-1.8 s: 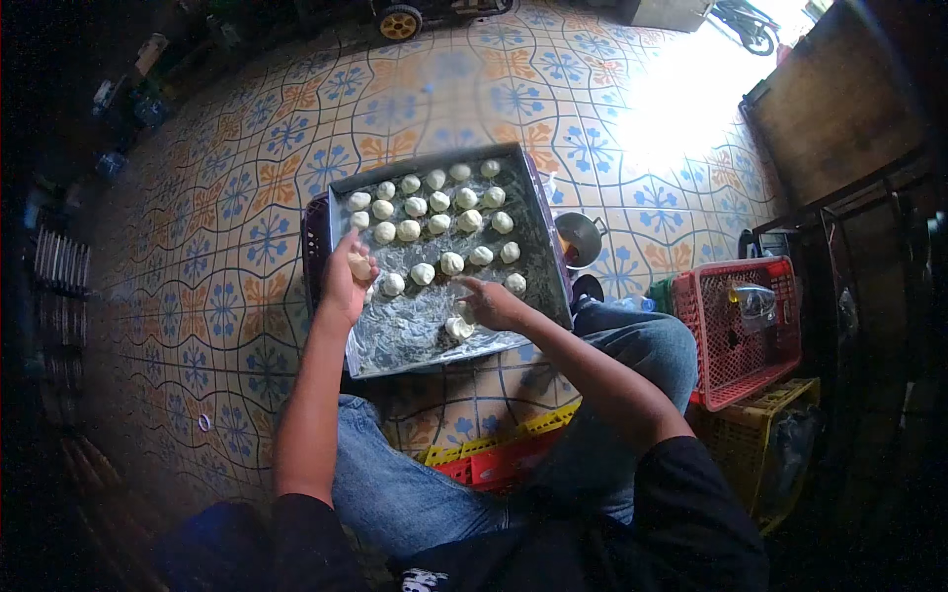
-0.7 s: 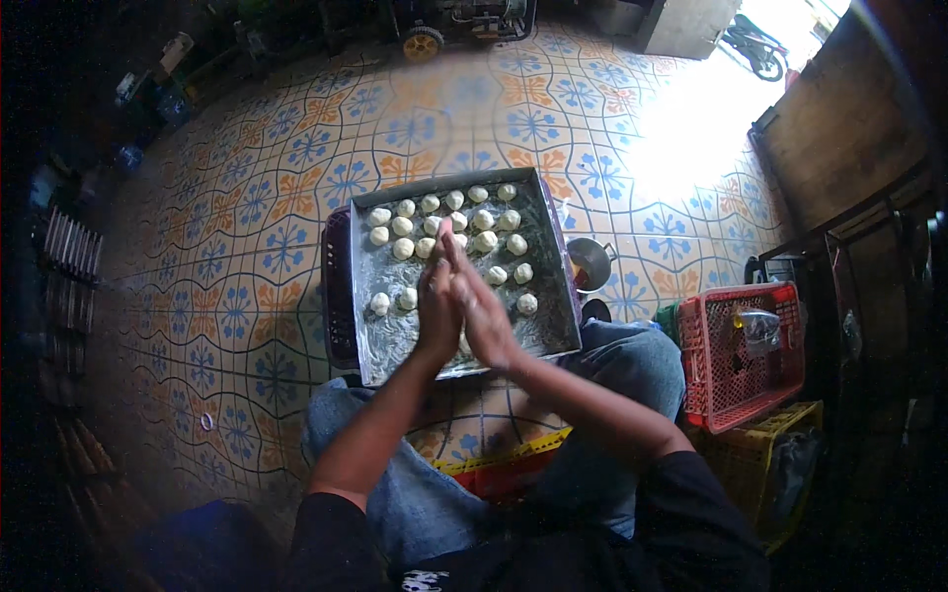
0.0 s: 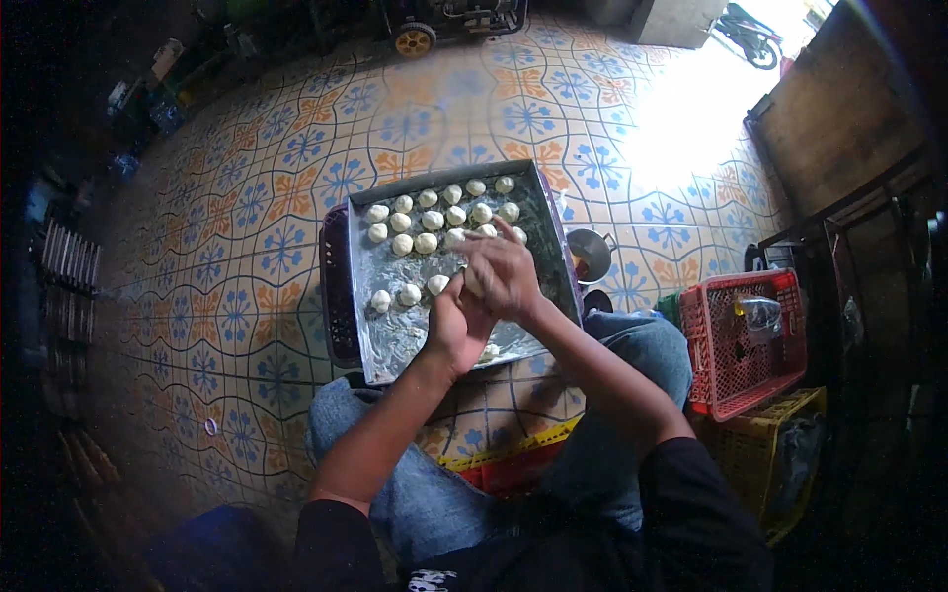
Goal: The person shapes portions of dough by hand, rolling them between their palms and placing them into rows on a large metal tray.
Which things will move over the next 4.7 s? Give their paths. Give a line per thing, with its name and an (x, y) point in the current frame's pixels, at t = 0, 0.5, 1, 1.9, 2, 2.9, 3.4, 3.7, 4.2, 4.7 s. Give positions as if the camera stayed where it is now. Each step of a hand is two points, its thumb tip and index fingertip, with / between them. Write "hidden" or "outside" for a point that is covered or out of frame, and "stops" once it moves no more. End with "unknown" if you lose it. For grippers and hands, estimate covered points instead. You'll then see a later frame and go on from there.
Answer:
round dough ball: hidden hidden (457, 273) (440, 277) (438, 277) (378, 259) stops
irregular dough lump: (478, 334) (478, 334) (478, 334) (478, 334) (478, 334) (478, 334) (478, 334) (480, 333) (474, 335) (446, 326)
left hand: (438, 277)/(477, 268) (440, 267)/(477, 242) (445, 254)/(468, 244) (429, 254)/(474, 246) (422, 243)/(451, 241) (377, 266)/(374, 257) (368, 256)/(368, 257) (381, 234)/(377, 231) (412, 293)/(407, 282) (429, 354)/(432, 317)
right hand: (463, 273)/(448, 252) (444, 301)/(431, 277) (458, 262)/(447, 236) (436, 318)/(422, 282) (464, 280)/(453, 249) (495, 255)/(488, 248) (485, 270)/(483, 262) (506, 318)/(489, 307) (492, 318)/(490, 315) (467, 335)/(438, 302)

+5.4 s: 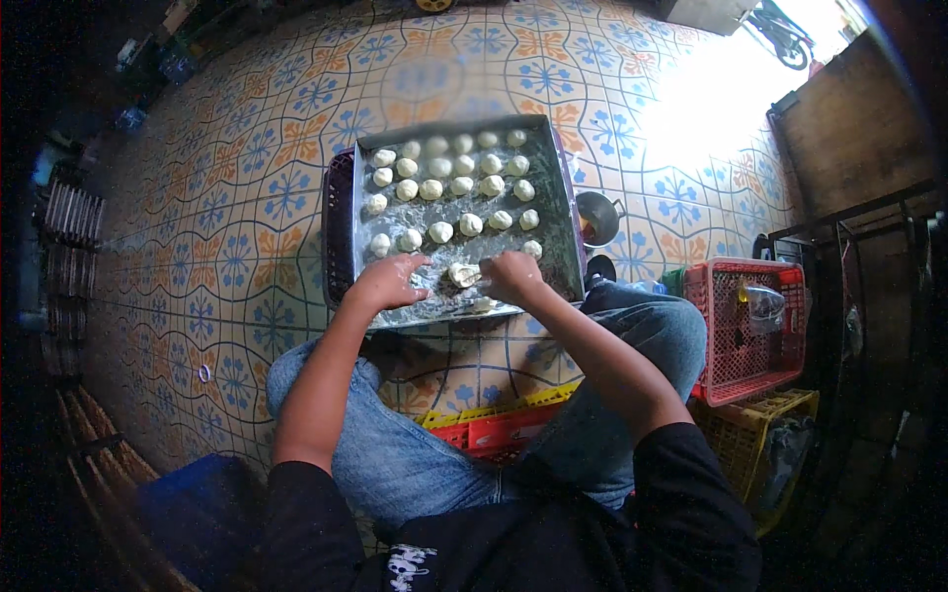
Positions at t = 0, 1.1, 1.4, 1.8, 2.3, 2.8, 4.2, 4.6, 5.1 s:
irregular dough lump: (464, 274) hidden hidden (469, 273) (473, 274) (562, 218) hidden hidden hidden
round dough ball: hidden hidden hidden hidden hidden hidden (494, 188) (481, 198) (462, 211)
left hand: (428, 296)/(427, 262) (404, 193)/(475, 188) (412, 202)/(485, 198) (455, 213)/(463, 223) (466, 282)/(474, 263) (470, 303)/(462, 277) (469, 188)/(509, 191) (408, 175)/(474, 171) (403, 189)/(479, 187)
right hand: (489, 283)/(493, 278) (434, 228)/(437, 196) (423, 274)/(418, 242) (478, 222)/(482, 200) (477, 274)/(481, 269) (568, 215)/(546, 216) (486, 136)/(471, 142) (439, 188)/(437, 162) (438, 203)/(443, 180)

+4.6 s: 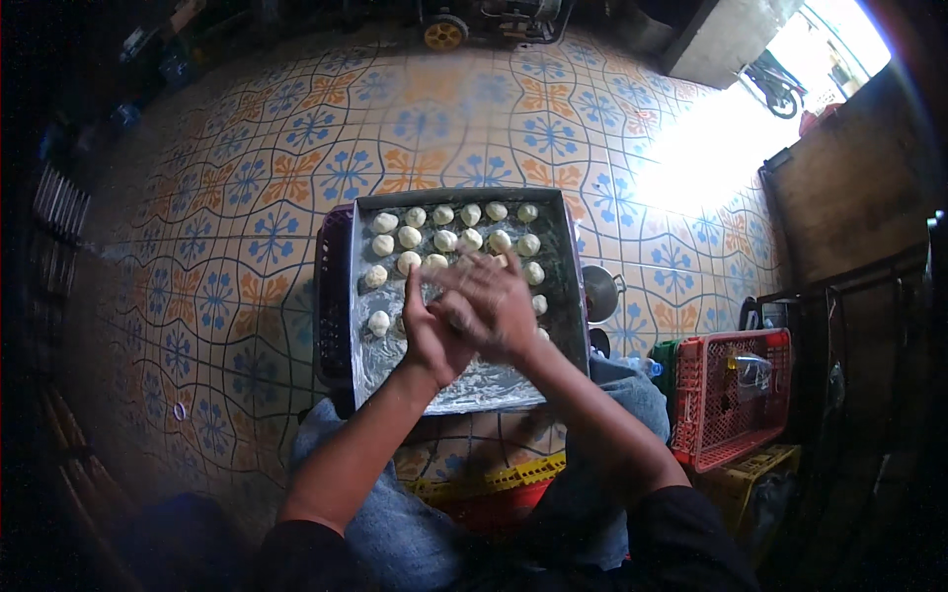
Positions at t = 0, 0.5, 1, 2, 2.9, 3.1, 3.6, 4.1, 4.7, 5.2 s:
irregular dough lump: hidden hidden (516, 338) hidden (507, 343) (513, 314) (568, 245) (564, 241) (561, 243) (515, 267)
round dough ball: (497, 300) (476, 314) hidden hidden (467, 315) (469, 321) (492, 324) (513, 327) stops
left hand: (417, 267)/(489, 267) (413, 287)/(495, 286) (393, 292)/(475, 282) (479, 295)/(525, 295) (464, 285)/(474, 301) (475, 323)/(481, 316) (521, 355)/(531, 330) (507, 355)/(511, 320) (510, 348)/(509, 328) (506, 295)/(495, 249)
right hand: (457, 294)/(453, 259) (451, 305)/(455, 275) (432, 342)/(437, 325) (430, 339)/(418, 306) (513, 343)/(510, 328) (516, 331)/(519, 313) (563, 260)/(571, 251) (559, 256)/(572, 250) (556, 257)/(570, 253) (523, 284)/(515, 235)

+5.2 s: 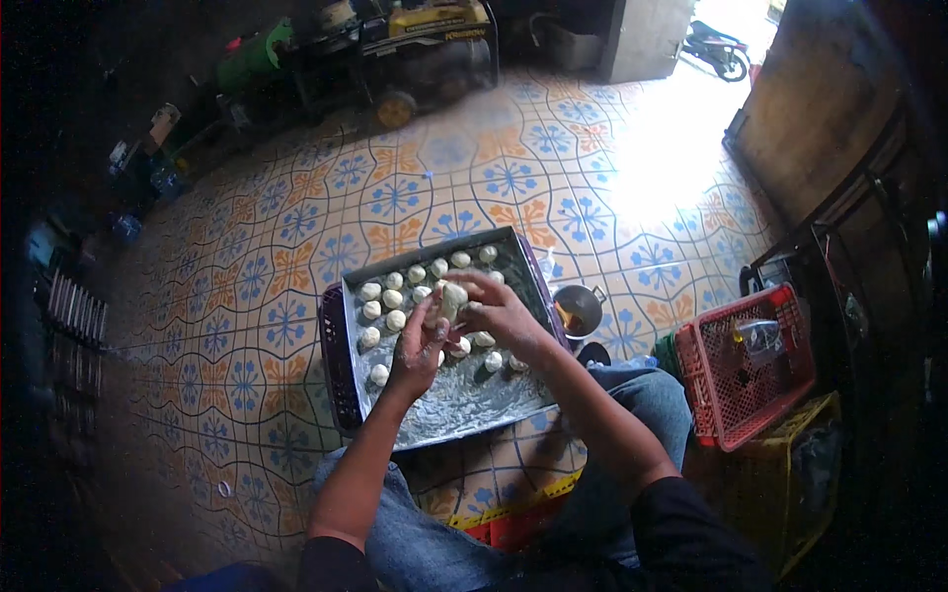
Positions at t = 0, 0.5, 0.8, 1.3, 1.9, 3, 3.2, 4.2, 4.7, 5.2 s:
irregular dough lump: (450, 300) (454, 315) (475, 296) (513, 271) hidden (417, 352) (405, 436) (469, 423) hidden hidden
soft dough portion: hidden hidden hidden (370, 329) (368, 314) (388, 333) (378, 330) (342, 319) (359, 321) hidden
left hand: (449, 325)/(438, 291) (443, 338)/(436, 329) (442, 338)/(444, 333) (360, 327)/(382, 324) (364, 309)/(373, 296) (391, 324)/(388, 326) (314, 304)/(320, 318) (331, 302)/(349, 317) (362, 314)/(357, 287) (413, 324)/(417, 287)
right hand: (459, 312)/(447, 276) (447, 329)/(446, 309) (475, 286)/(474, 279) (528, 260)/(517, 253) (457, 406)/(454, 392) (416, 376)/(421, 361) (391, 451)/(387, 435) (441, 416)/(444, 405) (452, 412)/(410, 391) (429, 300)/(416, 276)

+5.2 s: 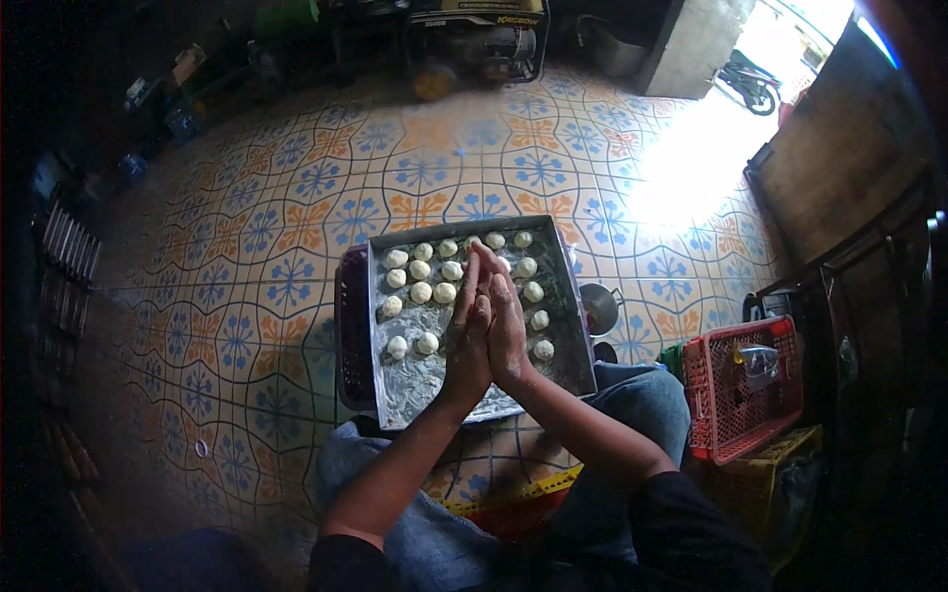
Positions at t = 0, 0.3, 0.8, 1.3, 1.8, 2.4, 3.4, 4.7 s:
soft dough portion: hidden hidden hidden (516, 282) (481, 280) hidden hidden (477, 291)
left hand: (482, 296)/(476, 259) (430, 288)/(467, 268) (460, 304)/(503, 290) (452, 285)/(479, 275) (448, 299)/(490, 282) (439, 299)/(499, 296) (430, 292)/(466, 281) (465, 302)/(475, 295)
right hand: (491, 274)/(472, 248) (456, 309)/(437, 275) (481, 267)/(472, 281) (515, 254)/(492, 265) (472, 279)/(467, 256) (446, 333)/(441, 315) (444, 332)/(441, 306) (482, 279)/(474, 297)

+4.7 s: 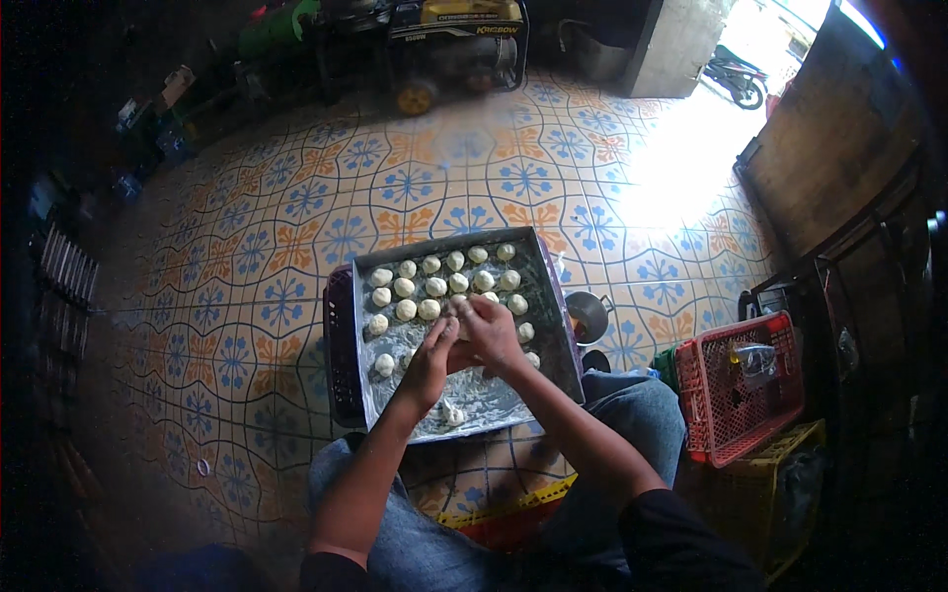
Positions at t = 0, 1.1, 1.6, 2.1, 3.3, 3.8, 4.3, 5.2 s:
irregular dough lump: (452, 414) (457, 415) (427, 395) (435, 388) (458, 392) (455, 421) hidden hidden
soft dough portion: (456, 306) (408, 355) (413, 394) (400, 356) (375, 357) (373, 363) (356, 363) (359, 363)
left hand: (442, 319)/(455, 311) (417, 353)/(422, 342) (433, 390)/(426, 385) (401, 350)/(399, 354) (365, 325)/(377, 345) (345, 330)/(372, 345) (334, 333)/(360, 344) (350, 336)/(368, 346)
right hand: (460, 295)/(455, 313) (465, 411)/(447, 403) (438, 404)/(440, 389) (458, 412)/(446, 395) (453, 395)/(458, 382) (435, 406)/(424, 382) (450, 411)/(434, 390) (440, 403)/(442, 396)

